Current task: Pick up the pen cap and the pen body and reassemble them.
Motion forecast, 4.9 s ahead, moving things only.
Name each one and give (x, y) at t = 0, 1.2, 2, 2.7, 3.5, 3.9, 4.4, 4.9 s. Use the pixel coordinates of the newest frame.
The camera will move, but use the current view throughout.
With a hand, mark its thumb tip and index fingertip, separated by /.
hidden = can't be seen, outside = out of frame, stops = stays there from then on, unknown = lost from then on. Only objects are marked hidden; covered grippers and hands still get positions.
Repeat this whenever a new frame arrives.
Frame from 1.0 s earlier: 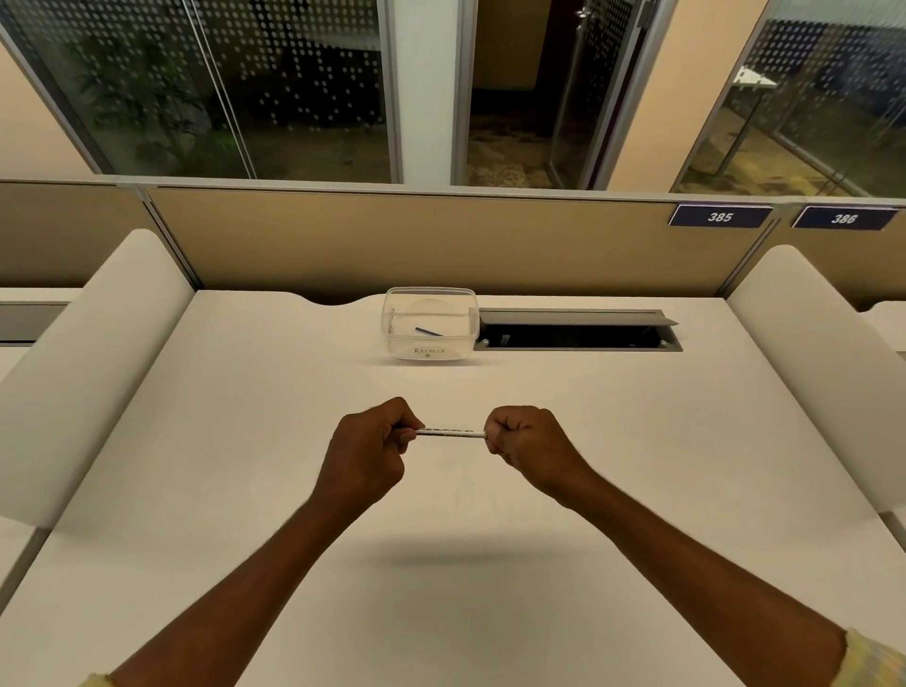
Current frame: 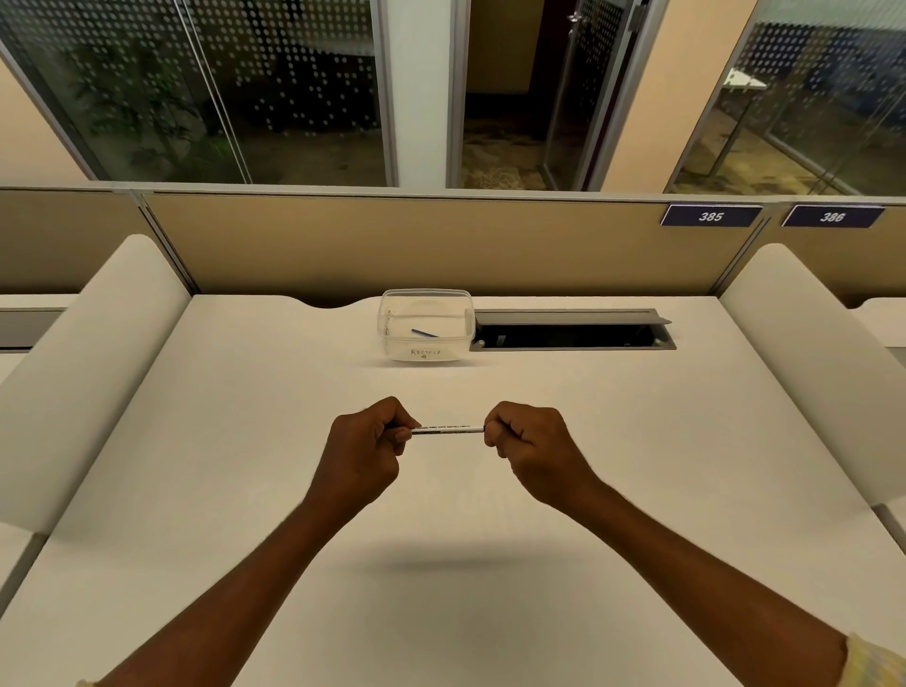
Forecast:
white pen with dark cap: (447, 429) (448, 421) (450, 416) (451, 412) (458, 398) (453, 399) (450, 410) (451, 418)
left hand: (387, 434)/(405, 440) (387, 425)/(405, 431) (388, 420)/(406, 424) (392, 420)/(410, 422) (406, 409)/(415, 397) (407, 409)/(416, 399) (410, 413)/(415, 408) (412, 421)/(417, 415)
right hand: (498, 425)/(494, 443) (497, 418)/(495, 422) (497, 414)/(494, 418) (487, 422)/(483, 406) (506, 403)/(502, 397) (496, 403)/(491, 396) (492, 414)/(486, 409) (489, 422)/(485, 418)

